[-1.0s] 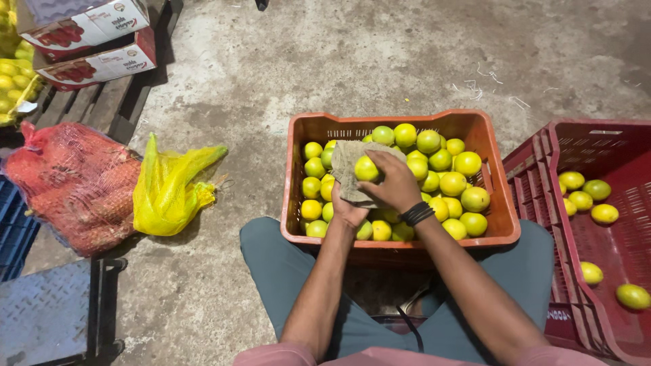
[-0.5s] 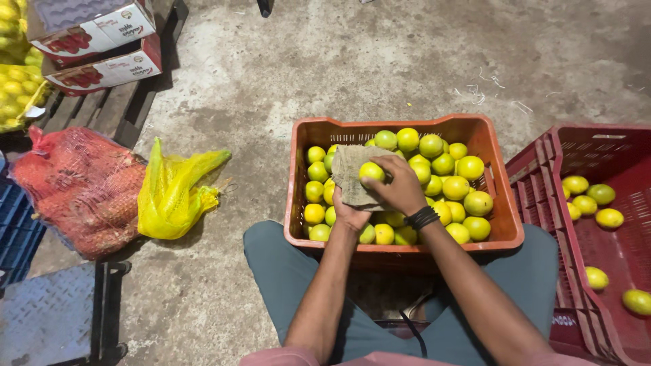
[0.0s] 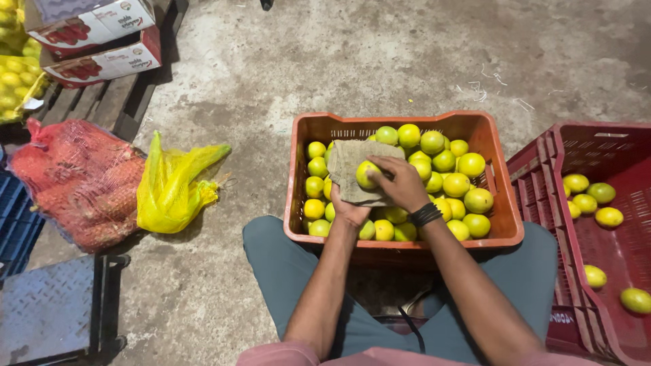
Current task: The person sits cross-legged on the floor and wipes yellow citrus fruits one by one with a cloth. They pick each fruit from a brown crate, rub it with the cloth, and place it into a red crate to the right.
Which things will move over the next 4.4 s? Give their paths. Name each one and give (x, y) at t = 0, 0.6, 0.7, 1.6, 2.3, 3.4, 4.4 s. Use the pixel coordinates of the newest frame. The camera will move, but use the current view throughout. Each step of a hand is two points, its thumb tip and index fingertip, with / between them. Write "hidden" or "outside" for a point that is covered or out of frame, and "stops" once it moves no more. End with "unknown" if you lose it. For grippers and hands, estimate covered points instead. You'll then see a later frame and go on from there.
right hand: (366, 177)/(368, 158) (369, 185)/(373, 147) (369, 185)/(372, 151) (373, 189)/(364, 154) (372, 182)/(363, 154) (360, 174)/(361, 150) (359, 163)/(372, 158)

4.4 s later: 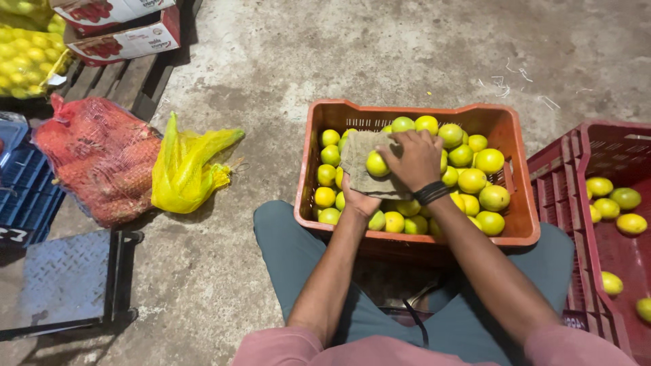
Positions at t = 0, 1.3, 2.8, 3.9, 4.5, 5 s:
yellow-green citrus fruit: (378, 164) (386, 166) (388, 148) (390, 165) stops
grey-beige wiping cloth: (367, 165) (375, 163) (375, 164) (381, 164) stops
left hand: (349, 161)/(371, 147) (352, 160)/(375, 147) (356, 156)/(377, 144) (360, 156)/(385, 145) stops
right hand: (377, 153)/(390, 148) (380, 174)/(384, 152) (383, 173)/(388, 139) (388, 176)/(390, 140) (393, 179)/(392, 152) (387, 183)/(384, 152)

